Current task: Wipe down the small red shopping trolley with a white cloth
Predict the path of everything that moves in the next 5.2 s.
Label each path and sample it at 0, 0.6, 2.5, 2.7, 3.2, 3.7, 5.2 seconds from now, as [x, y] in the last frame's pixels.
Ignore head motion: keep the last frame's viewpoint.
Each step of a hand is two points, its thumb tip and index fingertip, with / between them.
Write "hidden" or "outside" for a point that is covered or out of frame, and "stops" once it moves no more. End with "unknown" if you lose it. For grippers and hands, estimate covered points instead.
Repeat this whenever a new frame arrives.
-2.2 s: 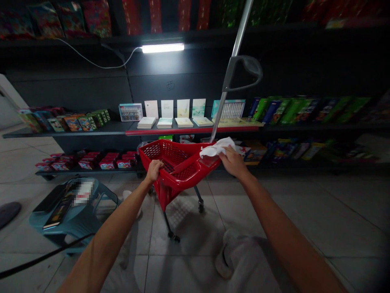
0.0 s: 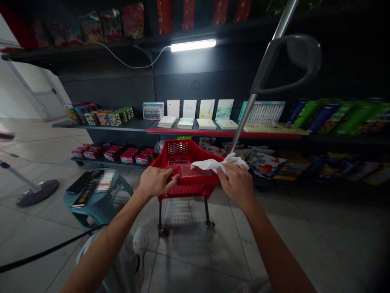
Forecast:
small red shopping trolley: [185, 171] [184, 173] [203, 176] [202, 173] [198, 171] [194, 171] [190, 170]
white cloth: [219, 164] [213, 170] hidden [200, 166] [192, 173] [189, 173] [223, 172]
left hand: [177, 177]/[168, 180] [162, 170]/[155, 178] [177, 174]/[185, 169] [181, 182]/[185, 180] [161, 177]/[166, 172] [165, 177]/[150, 164] [170, 176]/[168, 172]

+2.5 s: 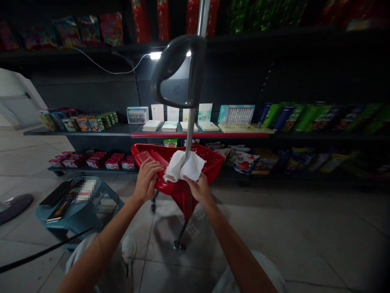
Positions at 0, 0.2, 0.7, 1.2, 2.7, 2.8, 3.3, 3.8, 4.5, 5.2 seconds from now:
small red shopping trolley: [180, 176] [179, 173] [176, 172] stops
white cloth: hidden [178, 167] [172, 175] [170, 175] [203, 172] [204, 172] [210, 171] [204, 171] stops
left hand: [156, 176]/[163, 171] [159, 183]/[164, 182] [140, 180]/[146, 175] [146, 180]/[129, 169] [153, 179]/[151, 175] [154, 179]/[151, 176] [155, 181]/[153, 177] [154, 179]/[151, 174] [156, 180]/[151, 176] [155, 183]/[152, 180]

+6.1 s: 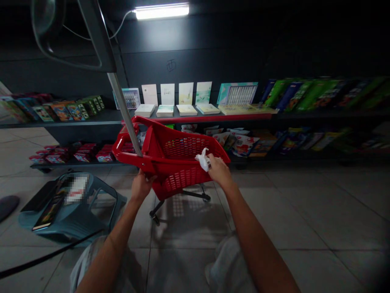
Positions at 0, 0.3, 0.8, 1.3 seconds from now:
white cloth: [203, 159] [216, 159] [185, 160] [167, 160]
right hand: [209, 165]/[206, 160] [219, 166]/[218, 157] [192, 169]/[190, 155] [176, 172]/[170, 154]

